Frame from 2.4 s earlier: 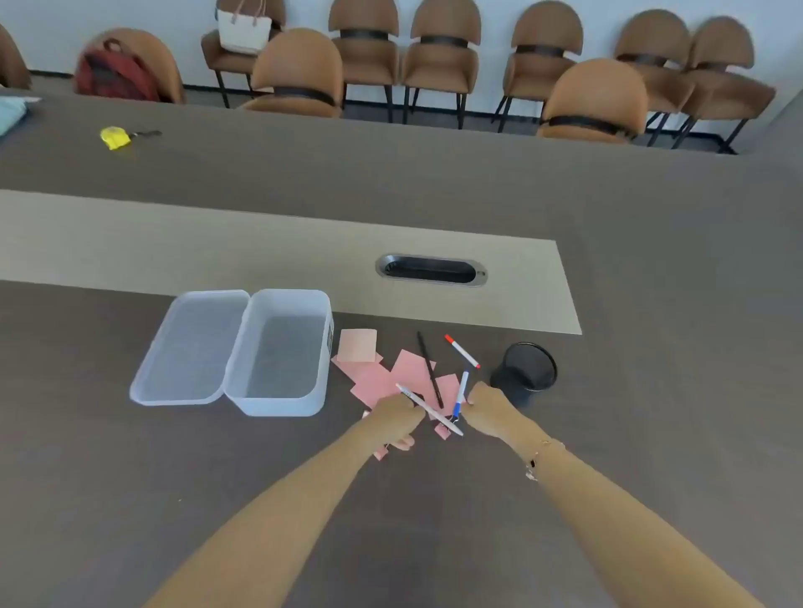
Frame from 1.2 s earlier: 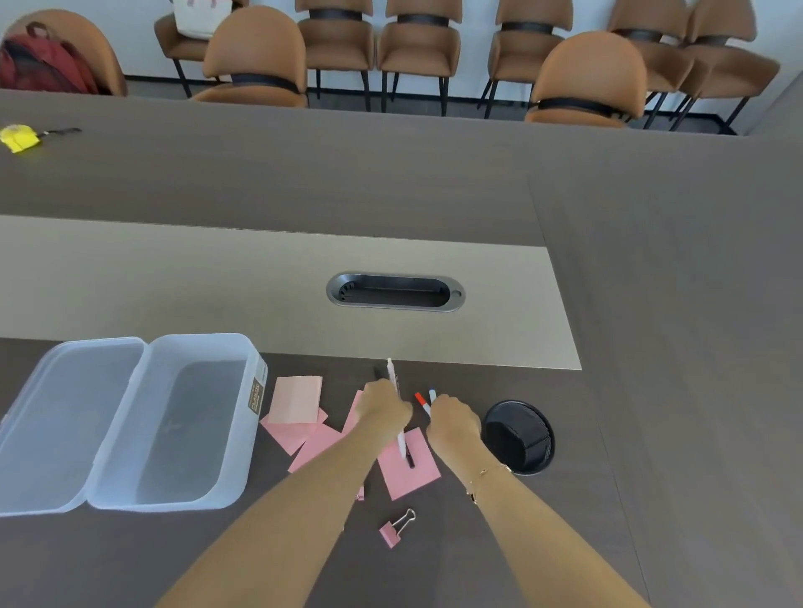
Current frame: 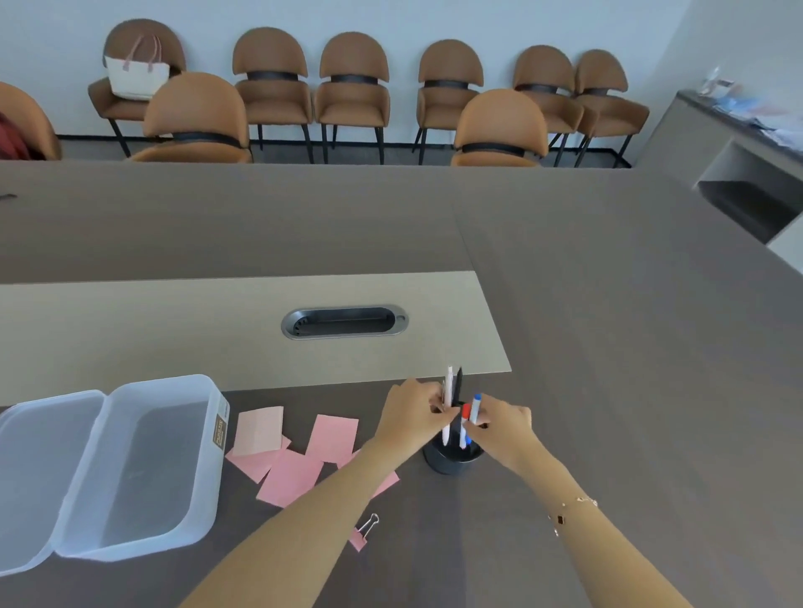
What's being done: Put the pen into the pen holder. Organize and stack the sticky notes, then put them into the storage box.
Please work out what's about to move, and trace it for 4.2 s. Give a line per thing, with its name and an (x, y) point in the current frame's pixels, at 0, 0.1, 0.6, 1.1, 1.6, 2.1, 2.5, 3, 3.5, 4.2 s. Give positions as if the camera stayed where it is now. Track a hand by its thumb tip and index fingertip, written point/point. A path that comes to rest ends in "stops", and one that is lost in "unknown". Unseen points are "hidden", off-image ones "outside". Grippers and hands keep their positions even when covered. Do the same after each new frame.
white pen: (448, 404) (443, 414) (437, 425) stops
black pen: (457, 391) (455, 407) (433, 401) (449, 424) stops
blue-capped marker: (473, 416) (466, 427) (428, 449) stops
red-capped marker: (464, 424) (457, 436) (422, 449) (427, 426) stops
pale pink sticky note pad: (258, 430) (258, 430) (258, 430) (258, 430) (258, 430) (258, 430) (254, 417) (276, 427) (303, 411) hidden
pink sticky note pad: (253, 464) (253, 464) (253, 464) (253, 464) (253, 464) (253, 464) (269, 424) (277, 482) hidden hidden
pink sticky note pad: (290, 479) (290, 479) (290, 479) (290, 479) (301, 484) (293, 443) (283, 439) (291, 451) (306, 434) (310, 438)
pink sticky note pad: (333, 439) (333, 439) (333, 439) (333, 439) (333, 439) (333, 439) (346, 467) (346, 470) hidden hidden
pink sticky note pad: (385, 481) (385, 481) (385, 481) (385, 481) (359, 478) (354, 458) (333, 444) (339, 445) (335, 423) hidden
left hand: (459, 408)/(450, 413) (452, 420)/(442, 426) (423, 426)/(415, 428) (294, 462)/(285, 444) (306, 490)/(272, 479) (285, 447)/(280, 444) (272, 441)/(250, 426) (281, 457)/(251, 433) (300, 441)/(302, 421) (295, 450)/(296, 415)
right hand: (470, 420)/(473, 424) (464, 433)/(466, 435) (426, 442)/(428, 437) (383, 474)/(380, 466) (362, 474)/(366, 425) (356, 462)/(361, 452) (342, 451)/(351, 417) (350, 443)/(354, 438) (336, 453)/(316, 421) (325, 448)/(332, 430)

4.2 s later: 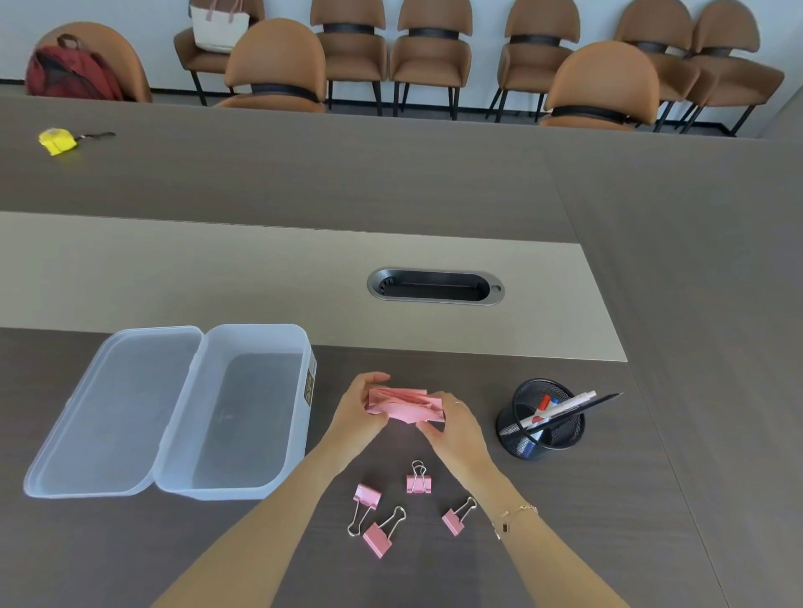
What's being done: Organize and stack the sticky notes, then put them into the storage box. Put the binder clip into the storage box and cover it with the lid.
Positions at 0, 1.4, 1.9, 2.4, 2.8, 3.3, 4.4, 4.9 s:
pink sticky note pad: (404, 405) (286, 327) (279, 384) (267, 388) stops
pink binder clip: (366, 498) (366, 498) (366, 498) (366, 498) (368, 495) (359, 479) (174, 389) (173, 440)
pink binder clip: (419, 483) (419, 483) (419, 483) (419, 483) (419, 483) (419, 483) (267, 359) (272, 413)
pink binder clip: (453, 521) (453, 521) (453, 521) (453, 521) (449, 515) (448, 477) (246, 371) (241, 474)
left hand: (387, 416)/(390, 379) (270, 318)/(284, 318) (259, 379)/(263, 393) (359, 372)/(378, 363) (367, 517)/(372, 481) (359, 481)/(365, 487) (232, 385)/(237, 384) (252, 469)/(244, 456)
right hand: (419, 418)/(425, 400) (386, 327)/(376, 327) (393, 393)/(374, 398) (440, 442)/(434, 430) (450, 529)/(455, 502) (455, 477)/(451, 476) (271, 369)/(286, 371) (275, 455)/(281, 452)

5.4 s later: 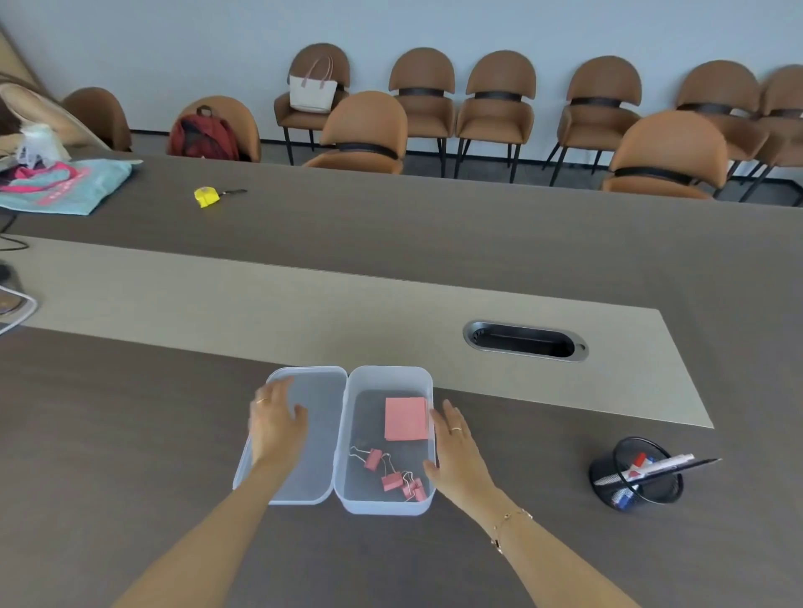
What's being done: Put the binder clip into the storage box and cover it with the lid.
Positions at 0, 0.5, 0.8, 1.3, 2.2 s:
translucent storage box with hinged lid: (386, 439) (424, 444) (433, 435) (436, 425) (439, 429)
left hand: (294, 408)/(291, 380) (284, 420)/(290, 421) (385, 364)/(377, 362) (487, 417)/(440, 390) (437, 418)/(392, 392)
right hand: (426, 455)/(430, 405) (470, 461)/(463, 464) (462, 452)/(456, 457) (493, 418)/(463, 435) (476, 441)/(462, 422)

